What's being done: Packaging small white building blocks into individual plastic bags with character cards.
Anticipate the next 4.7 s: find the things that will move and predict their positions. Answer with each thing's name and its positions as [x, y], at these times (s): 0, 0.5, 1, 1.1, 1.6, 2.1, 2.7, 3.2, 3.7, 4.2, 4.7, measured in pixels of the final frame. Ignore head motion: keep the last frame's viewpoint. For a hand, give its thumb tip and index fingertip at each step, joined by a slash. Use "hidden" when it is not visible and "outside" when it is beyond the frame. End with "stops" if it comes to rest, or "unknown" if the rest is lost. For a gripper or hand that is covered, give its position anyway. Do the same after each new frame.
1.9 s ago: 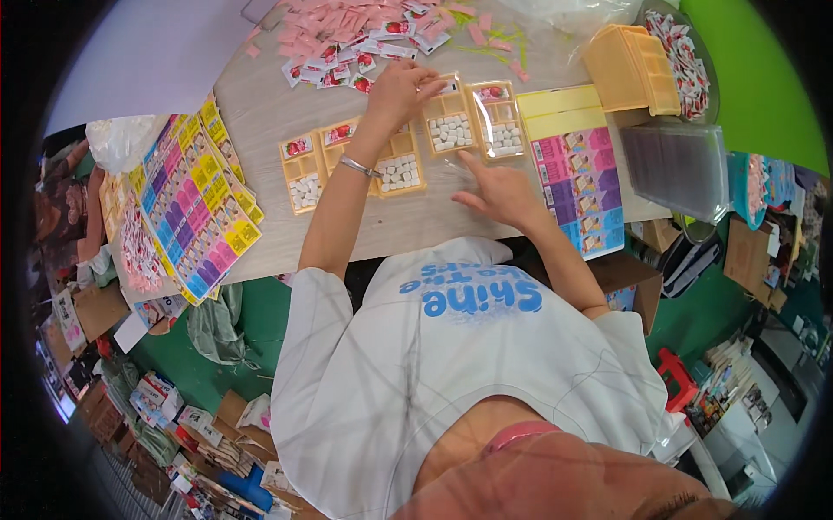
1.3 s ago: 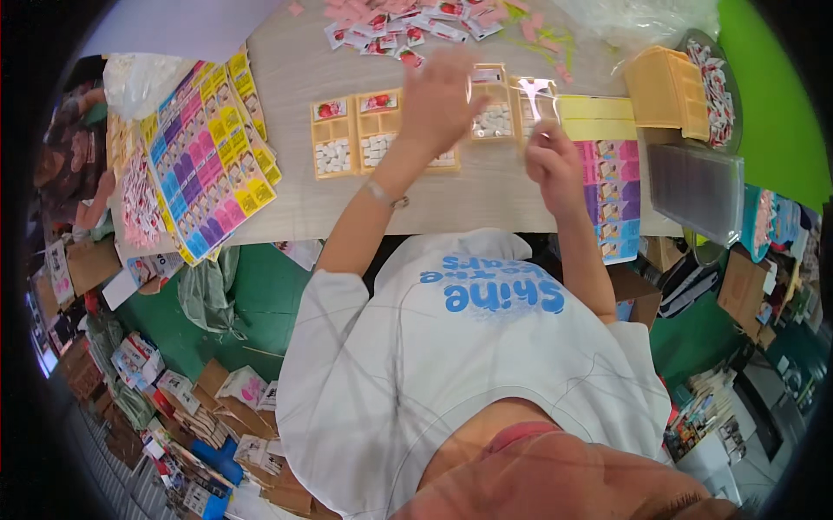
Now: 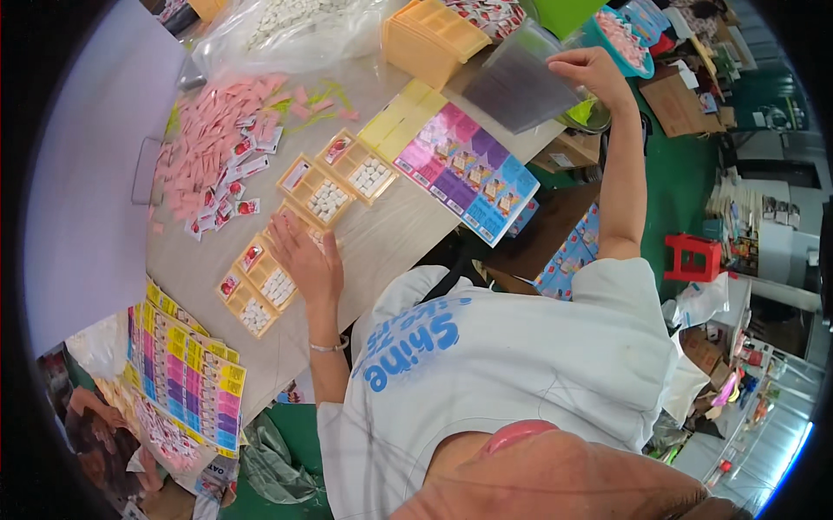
clear plastic lid: [540, 68] [536, 63] [302, 254] [272, 272] [273, 260] [273, 260] hidden hidden hidden hidden hidden
clear plastic lid: hidden hidden hidden hidden hidden hidden hidden [542, 61] [501, 80] [259, 302] [254, 293]
left hand: [330, 229]/[287, 212] [336, 234]/[306, 211] [307, 262]/[260, 248] [271, 272]/[241, 270] [271, 265]/[238, 272] [294, 257]/[244, 262] [303, 243]/[263, 236] [279, 256]/[247, 245] [355, 255]/[315, 229] [243, 308]/[239, 313] [240, 296]/[228, 307]
right hand: [553, 64]/[551, 62] [549, 55]/[549, 60] [321, 225]/[320, 235] [289, 255]/[292, 261] [310, 243]/[297, 226] [485, 96]/[491, 77] [558, 53]/[564, 44] [545, 54]/[542, 55] [522, 76]/[507, 74] [263, 296]/[263, 284] [341, 244]/[326, 222]

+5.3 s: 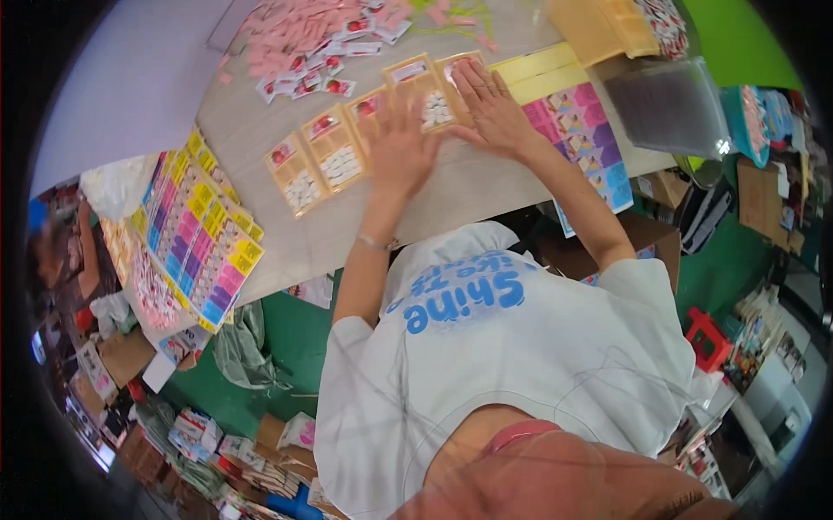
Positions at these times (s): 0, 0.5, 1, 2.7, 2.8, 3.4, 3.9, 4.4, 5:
yellow tray of white blocks: [295, 175] [295, 175] [295, 175] [295, 175] [295, 175] [295, 175] [295, 175] [295, 175] [287, 154]
colorful label sheet with yellow backing: [573, 130] [560, 139] [581, 150] [447, 190] [446, 191] [449, 192] [448, 183] stops
pink label strip: [560, 104] [554, 113] hidden [415, 205] [414, 205] [416, 205] [336, 171] [291, 134] [297, 133]
pink label strip: [569, 123] [563, 131] hidden [435, 212] [435, 212] [431, 205] stops
purple label strip: [578, 143] [590, 144] hidden [460, 216] [459, 216] [450, 205] stops
purple label strip: [586, 162] [602, 160] hidden [468, 166] [467, 166] [480, 195] stops
left hand: [438, 132]/[412, 92] [491, 117]/[482, 76] [399, 158]/[341, 124] [377, 165]/[371, 166] [376, 166]/[371, 166] [385, 164]/[374, 163] [358, 188]/[344, 170] [276, 148]/[275, 156] [291, 138]/[283, 150]
right hand: [455, 126]/[456, 73] [545, 195]/[565, 142] [609, 217]/[609, 190] [409, 173]/[391, 167] [406, 170]/[388, 163] [420, 180]/[414, 177] [371, 149]/[371, 126] [304, 127]/[311, 105] [305, 119]/[308, 102]

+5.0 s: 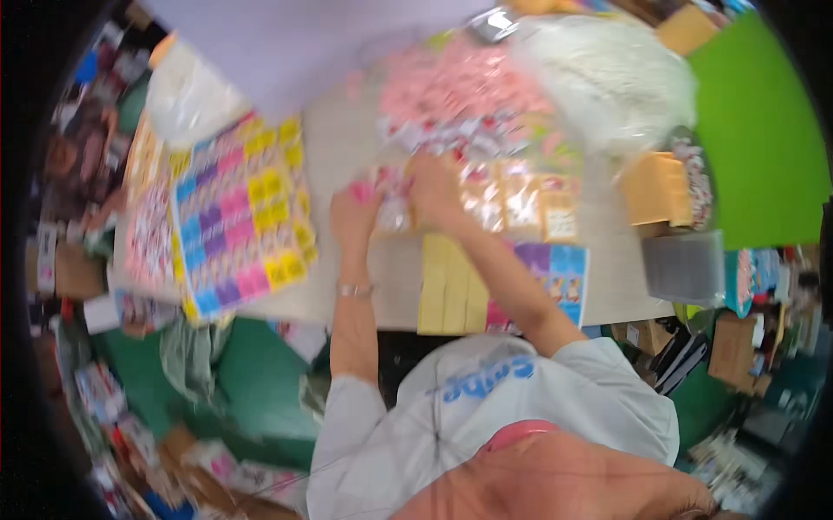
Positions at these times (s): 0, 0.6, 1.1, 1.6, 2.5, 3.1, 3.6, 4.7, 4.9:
yellow tray of white blocks: [393, 201] [466, 221] [540, 245] [521, 248] [345, 179] stops
colorful label sheet with yellow backing: [501, 286] [501, 286] [501, 286] [501, 286] [501, 285] [490, 301] [494, 296] [484, 294] [484, 294]
pink label strip: [388, 186] [440, 214] [513, 239] [513, 261] [344, 169] stops
pink label strip: [498, 309] [498, 309] [498, 309] [498, 309] [494, 302] [484, 300] [486, 295] [430, 179] [431, 179]
left hand: [385, 187]/[367, 194] [431, 222]/[430, 199] [510, 243]/[495, 212] [504, 269]/[496, 250] [397, 212]/[375, 190] [467, 258]/[465, 251] [471, 254]/[466, 250] [422, 180]/[404, 187] [424, 182]/[401, 182]
right hand: [406, 178]/[415, 165] [481, 205]/[469, 197] [554, 250]/[548, 233] [525, 265]/[518, 251] [481, 265]/[477, 248] [487, 267]/[482, 254] [490, 266]/[486, 260] [447, 178]/[464, 150] [449, 174]/[459, 152]

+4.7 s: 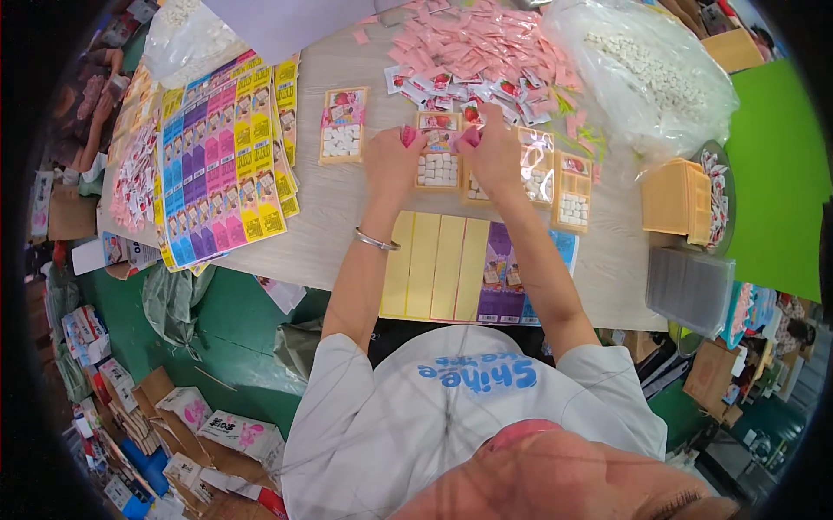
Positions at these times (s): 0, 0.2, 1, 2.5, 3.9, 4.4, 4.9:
yellow tray of white blocks: [439, 152] [439, 152] [448, 170] [466, 246] stops
pink label strip: [440, 138] [441, 138] [445, 157] [454, 251] [459, 260] [474, 240] [469, 235]
left hand: [430, 137]/[410, 142] [433, 140]/[407, 136] [430, 159]/[420, 158] [450, 255]/[439, 240] [442, 268]/[437, 262] [455, 237]/[446, 235] [459, 238]/[441, 228]
right hand: [459, 139]/[483, 113] [462, 136]/[477, 114] [470, 155]/[490, 134] [487, 259]/[495, 254] [516, 254]/[512, 241] [497, 243]/[499, 246] [493, 239]/[501, 244]

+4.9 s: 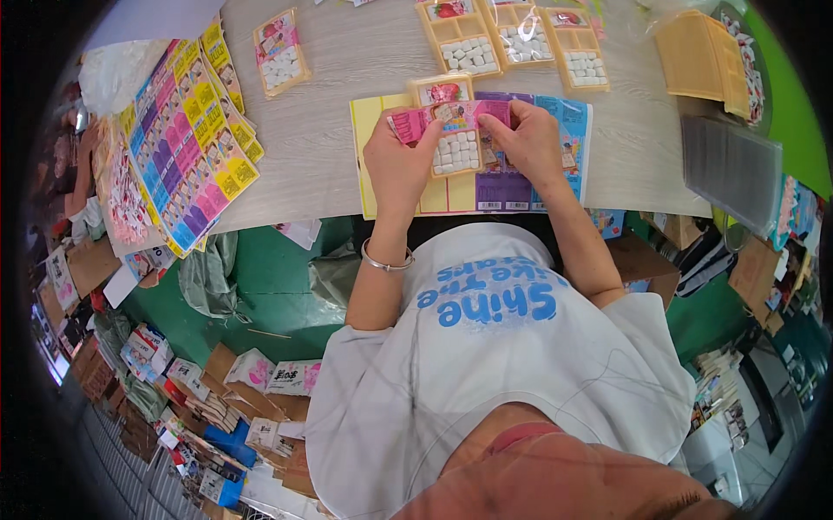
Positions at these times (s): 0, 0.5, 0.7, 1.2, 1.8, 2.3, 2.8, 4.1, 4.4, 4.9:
yellow tray of white blocks: [449, 126] [461, 139] [495, 165] [506, 142] [466, 167] [262, 60] [272, 53] stops
yellow tray of white blocks: [459, 36] [459, 36] [459, 36] [459, 36] [459, 36] [459, 36] [459, 36] [463, 40] [437, 57] [438, 57]
colorful label sheet with yellow backing: [471, 169] [471, 169] [471, 169] [471, 169] [471, 169] [471, 169] [469, 167] [454, 161] stops
pink label strip: [449, 118] [460, 137] [483, 163] [490, 141] [467, 180] [254, 43] [271, 41] stops
purple label strip: [491, 169] [491, 169] [491, 169] [491, 169] [491, 169] [491, 169] [484, 163] [538, 155] [455, 40] [440, 42]
left hand: [438, 125]/[417, 119] [438, 141]/[420, 111] [468, 160]/[458, 122] [440, 130]/[382, 101] [467, 180]/[464, 160] [253, 41]/[238, 44] [453, 110]/[443, 103] [496, 62]/[462, 8] [446, 70]/[410, 23] [420, 47]/[402, 61]
right hand: [484, 117]/[495, 121] [504, 123]/[496, 125] [498, 136]/[484, 131] [516, 148]/[510, 130] [488, 171]/[478, 161] [518, 114]/[521, 89] [487, 119]/[475, 98] [592, 126]/[602, 87] [509, 38]/[513, 7] [465, 36]/[487, 6]

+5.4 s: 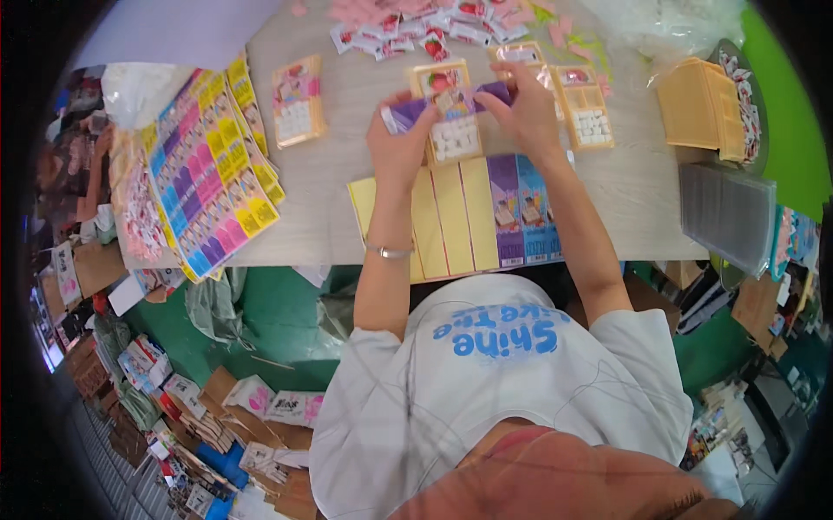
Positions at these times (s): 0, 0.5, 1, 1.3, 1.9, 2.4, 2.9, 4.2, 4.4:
yellow tray of white blocks: [448, 112] [494, 162] [528, 188] [512, 271] [286, 109] [346, 96] stops
purple label strip: [449, 105] [484, 160] [526, 212] [517, 268] [283, 98] [345, 84] stops
purple label strip: [506, 211] [506, 211] [506, 211] [506, 211] [506, 211] [497, 222] [500, 219] [516, 102] [506, 101]
left hand: [431, 107]/[409, 98] [465, 157]/[453, 128] [475, 212]/[453, 190] [494, 273]/[500, 268] [282, 90]/[268, 88] [479, 172]/[474, 162] [470, 164]/[469, 159] [477, 97]/[473, 95] [475, 105]/[464, 97]
right hand: [483, 92]/[501, 65] [525, 151]/[514, 132] [534, 207]/[533, 186] [518, 283]/[522, 263] [539, 185]/[541, 161] [502, 175]/[491, 155] [504, 174]/[493, 163] [550, 89]/[554, 67] [537, 89]/[545, 67]

